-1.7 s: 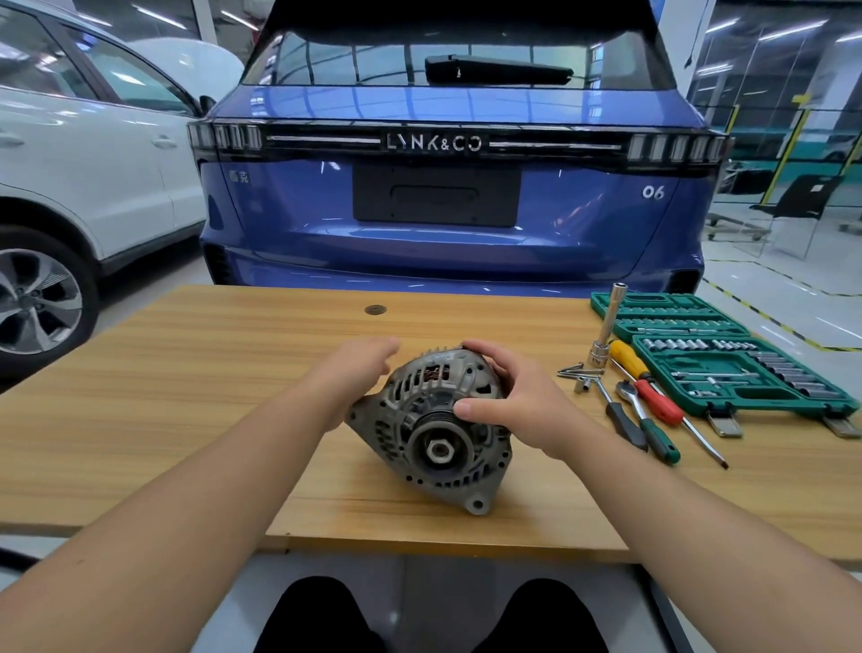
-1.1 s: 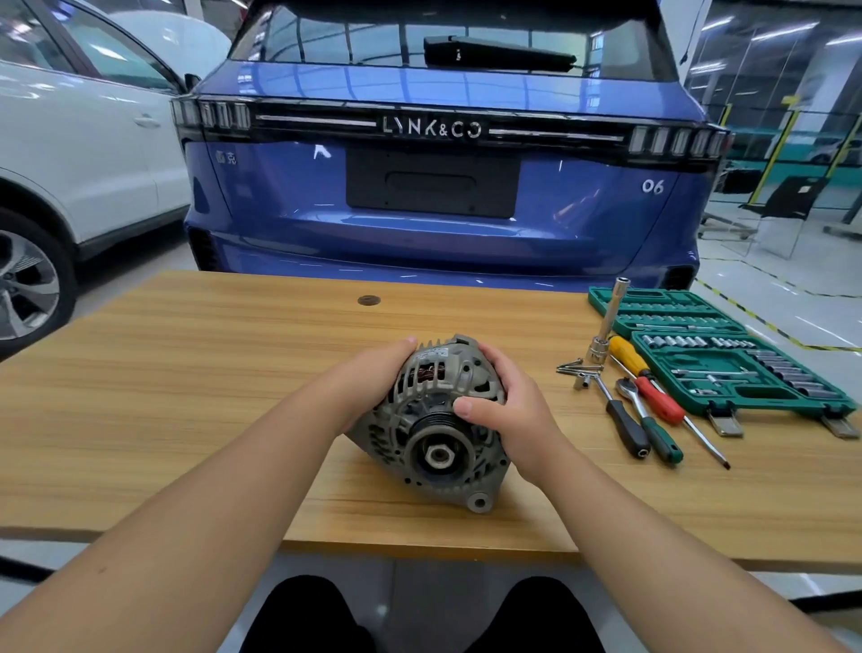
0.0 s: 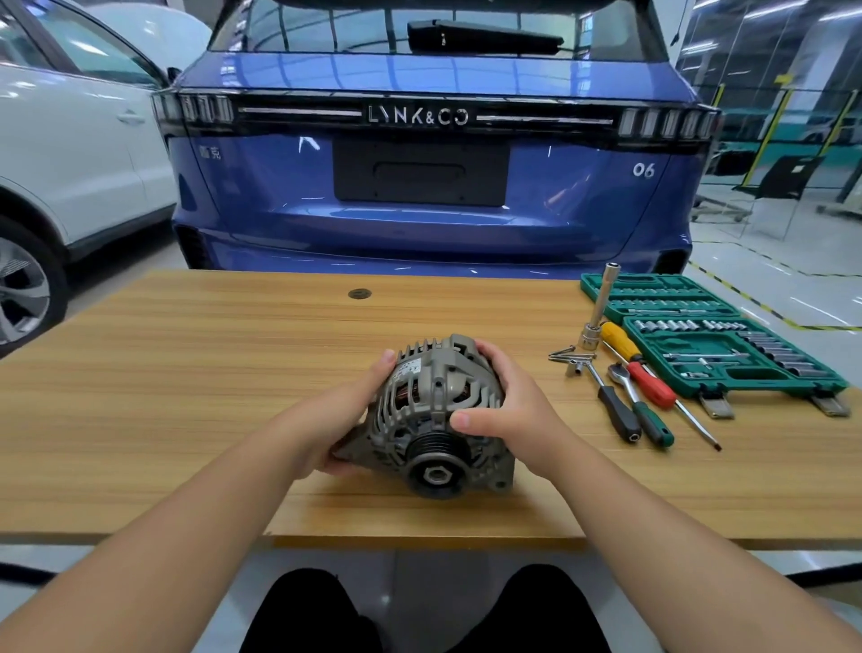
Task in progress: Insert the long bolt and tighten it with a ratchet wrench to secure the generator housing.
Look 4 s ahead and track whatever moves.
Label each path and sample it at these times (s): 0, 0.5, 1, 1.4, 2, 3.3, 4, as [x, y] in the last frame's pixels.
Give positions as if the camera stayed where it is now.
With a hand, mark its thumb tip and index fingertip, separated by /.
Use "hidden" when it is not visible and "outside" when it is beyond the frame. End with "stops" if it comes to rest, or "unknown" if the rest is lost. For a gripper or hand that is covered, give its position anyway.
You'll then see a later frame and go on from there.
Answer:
grey metal alternator: [431, 416] [416, 415] [409, 411] [405, 412] [389, 411] [419, 389] [415, 385]
left hand: [393, 348]/[399, 415] [377, 346]/[392, 418] [376, 339]/[392, 411] [361, 341]/[383, 422] [322, 338]/[375, 381] [352, 340]/[374, 349] [355, 340]/[372, 348]
right hand: [442, 424]/[456, 348] [421, 429]/[433, 337] [421, 424]/[419, 328] [412, 428]/[422, 337] [408, 458]/[390, 352] [483, 359]/[456, 360] [494, 366]/[463, 399]

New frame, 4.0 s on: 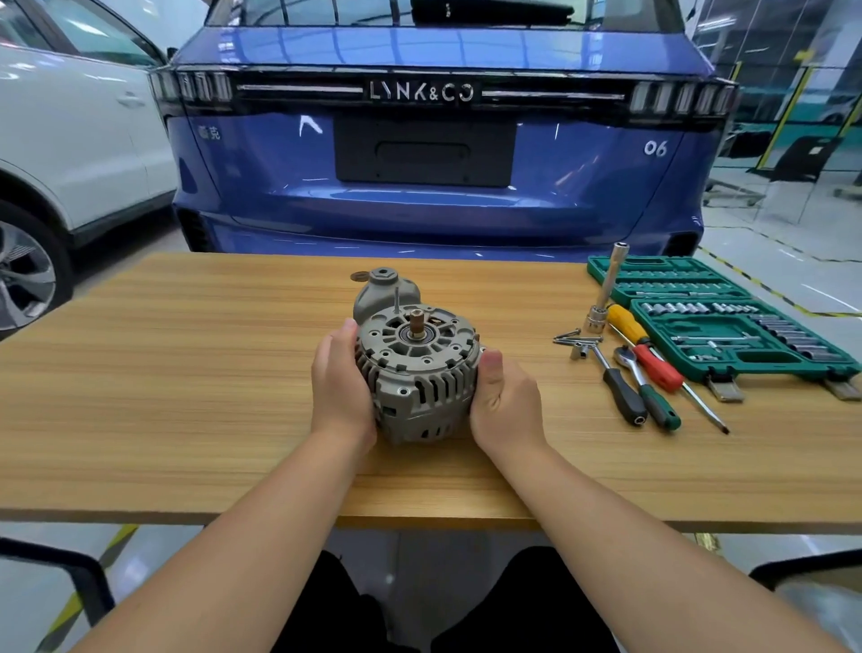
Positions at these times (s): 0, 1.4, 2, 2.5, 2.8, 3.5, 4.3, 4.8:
left hand: [355, 320]/[373, 329] [341, 320]/[369, 324] [350, 317]/[381, 329] [338, 305]/[381, 328] [424, 382]/[353, 317] [444, 421]/[356, 325] [443, 418]/[386, 354] [459, 389]/[399, 350]
right hand: [497, 346]/[465, 381] [474, 315]/[448, 326] [475, 333]/[445, 330] [486, 338]/[442, 341] [507, 338]/[464, 332] [474, 297]/[463, 286] [483, 299]/[488, 313] [402, 332]/[428, 334]

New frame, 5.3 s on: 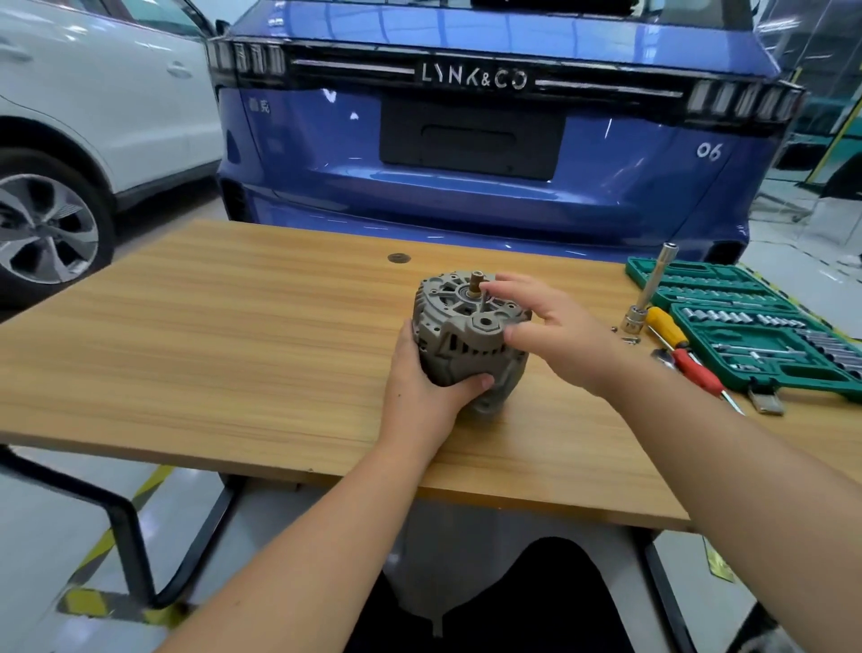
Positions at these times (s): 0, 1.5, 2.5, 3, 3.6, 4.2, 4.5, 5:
left hand: [493, 379]/[426, 309] [450, 352]/[413, 316] [464, 314]/[447, 303] [442, 292]/[438, 309] [399, 277]/[413, 304] [406, 299]/[429, 311] [462, 299]/[440, 311] [455, 326]/[445, 310]
right hand: [498, 333]/[472, 283] [504, 350]/[506, 286] [513, 295]/[500, 324] [491, 289]/[474, 324] [503, 284]/[481, 310] [496, 297]/[469, 315] [493, 300]/[476, 315] [559, 298]/[540, 328]

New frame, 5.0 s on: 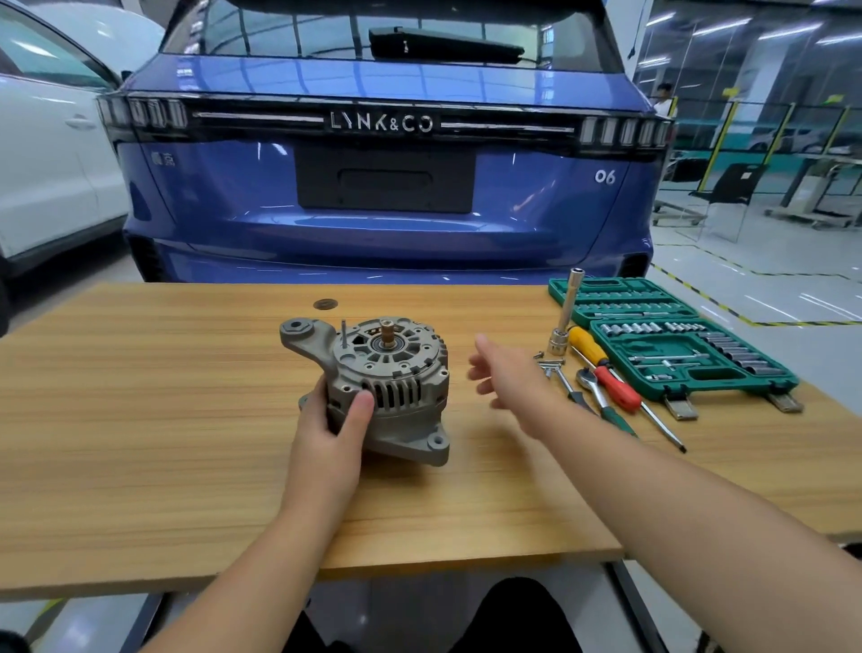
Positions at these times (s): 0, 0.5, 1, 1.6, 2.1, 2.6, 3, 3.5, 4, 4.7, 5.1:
long steel bolt: hidden hidden hidden [461, 315] [352, 382] [353, 380] [339, 375] hidden hidden [309, 342] [309, 342]
left hand: [364, 385]/[356, 367] [368, 393]/[356, 372] [392, 412]/[347, 363] [393, 416]/[351, 364] [391, 417]/[340, 369] [388, 418]/[337, 365] [392, 413]/[340, 367] [393, 412]/[343, 366] [393, 410]/[336, 363] [381, 408]/[345, 362] [380, 407]/[346, 365]
right hand: [477, 336]/[463, 367] [535, 369]/[532, 367] [535, 373]/[528, 369] [471, 315]/[468, 317] [370, 359]/[356, 370] [364, 345]/[355, 360] [340, 373]/[337, 368] [347, 366]/[334, 358] [340, 360]/[343, 358] [519, 358]/[508, 348] [528, 381]/[523, 381]

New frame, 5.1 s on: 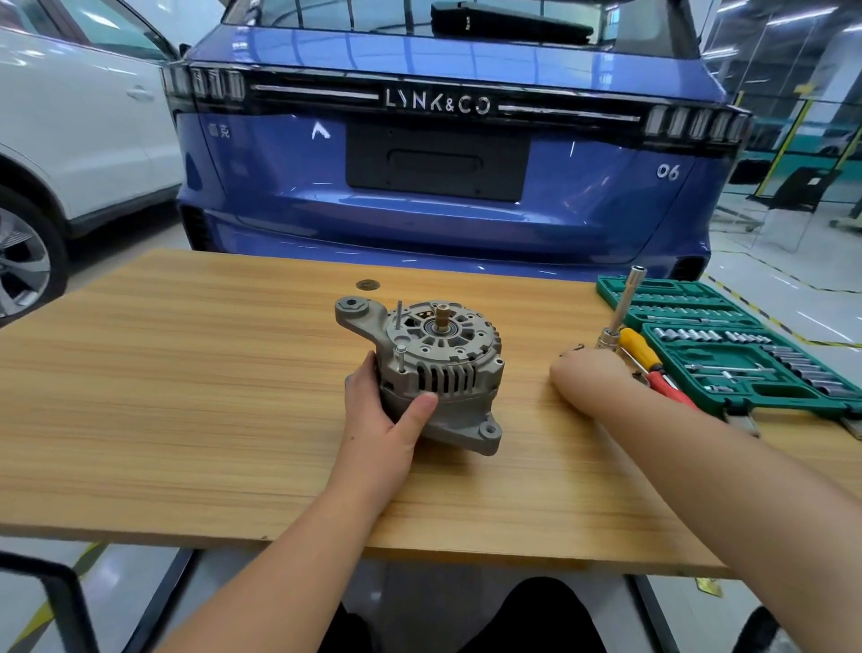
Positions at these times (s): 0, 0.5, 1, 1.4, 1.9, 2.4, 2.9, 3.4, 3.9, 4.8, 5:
grey metal alternator: [436, 372] [435, 371] [426, 363] [420, 363] [423, 361] [429, 355] stops
long steel bolt: hidden [518, 358] [471, 353] [454, 353] [453, 363] [392, 348] stops
long steel bolt: [591, 362] [591, 362] [591, 362] [591, 362] [591, 362] [591, 362] [560, 366] [537, 370] [524, 410] [504, 332] [501, 331]
left hand: [432, 392]/[398, 346] [417, 385]/[379, 349] [404, 370]/[371, 343] [459, 415]/[370, 341] [451, 421]/[375, 345] [437, 412]/[364, 347] [417, 424]/[374, 353] [397, 411]/[372, 353] [350, 362]/[353, 381] [389, 394]/[356, 366] [389, 394]/[358, 370]
right hand: [574, 381]/[568, 380] [525, 355]/[525, 328] [479, 345]/[468, 348] [449, 347]/[439, 347] [466, 361]/[447, 346] [503, 353]/[493, 311] [598, 358]/[594, 356] [552, 366]/[549, 371] [528, 421]/[513, 402] [493, 312]/[491, 342] [491, 313]/[495, 344]

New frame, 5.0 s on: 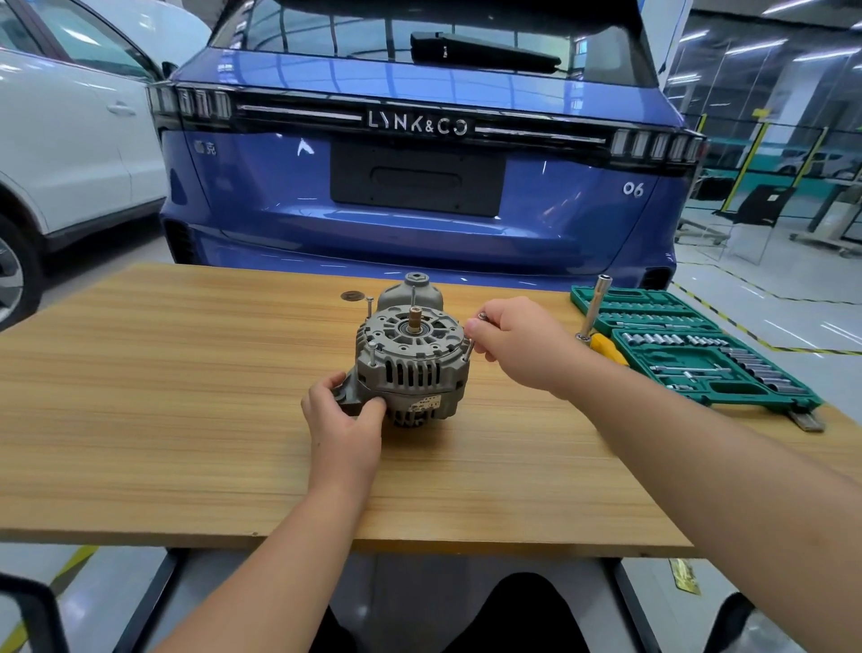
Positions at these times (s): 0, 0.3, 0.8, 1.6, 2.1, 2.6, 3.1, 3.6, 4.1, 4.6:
long steel bolt: [474, 331] [463, 346] [465, 347] [368, 351] stops
long steel bolt: [546, 353] [546, 353] [546, 353] hidden hidden [482, 307] [454, 331] [456, 344] [454, 347] [447, 339]
left hand: [373, 396]/[343, 374] [373, 396]/[345, 373] [375, 397]/[350, 373] [436, 406]/[348, 343] [428, 399]/[351, 340] [397, 388]/[352, 345] [379, 384]/[345, 351] [385, 388]/[346, 353] [403, 399]/[352, 365] [415, 398]/[355, 371]
right hand: [467, 318]/[471, 346] [454, 342]/[449, 340] [475, 356]/[459, 341] [539, 360]/[543, 357] [517, 388]/[511, 369] [479, 313]/[477, 302] [453, 328]/[444, 321] [459, 351]/[450, 341] [468, 353]/[449, 343] [503, 416]/[486, 386]

